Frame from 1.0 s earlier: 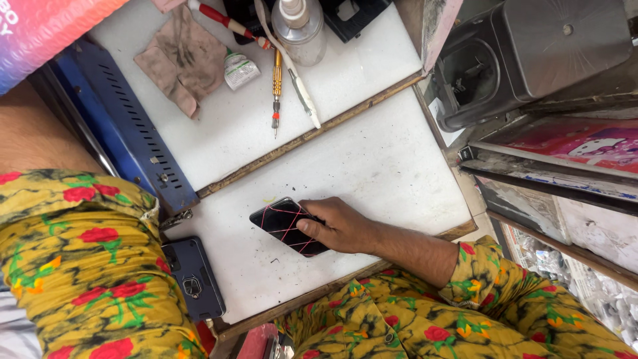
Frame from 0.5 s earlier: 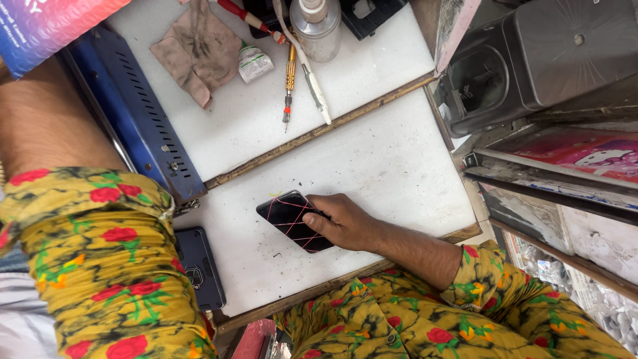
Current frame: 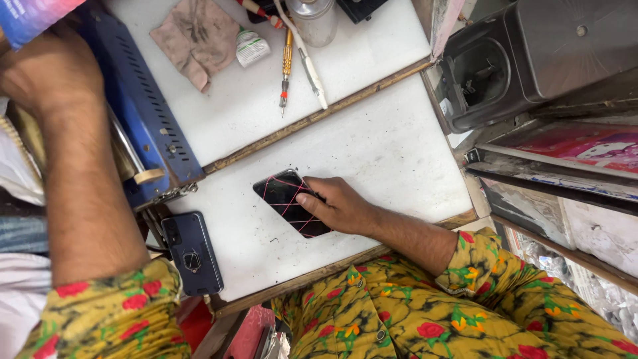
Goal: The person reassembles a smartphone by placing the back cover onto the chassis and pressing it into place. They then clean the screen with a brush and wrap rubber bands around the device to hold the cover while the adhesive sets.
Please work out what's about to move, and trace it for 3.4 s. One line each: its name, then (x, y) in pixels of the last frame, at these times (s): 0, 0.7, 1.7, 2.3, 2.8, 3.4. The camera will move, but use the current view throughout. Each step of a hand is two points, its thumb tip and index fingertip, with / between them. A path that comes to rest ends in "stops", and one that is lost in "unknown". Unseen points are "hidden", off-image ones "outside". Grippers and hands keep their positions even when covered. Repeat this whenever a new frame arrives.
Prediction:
black smartphone wrapped in pink rubber bands: (294, 203) (315, 190) (133, 178) stops
white and orange combo packet: hidden (235, 205) (324, 212) (350, 214) (386, 159) (384, 163)
right hand: (300, 197)/(298, 197) (325, 164)/(315, 156) (371, 202)/(365, 161) (376, 211)/(381, 157) (449, 115)/(415, 99) (426, 118)/(390, 114)

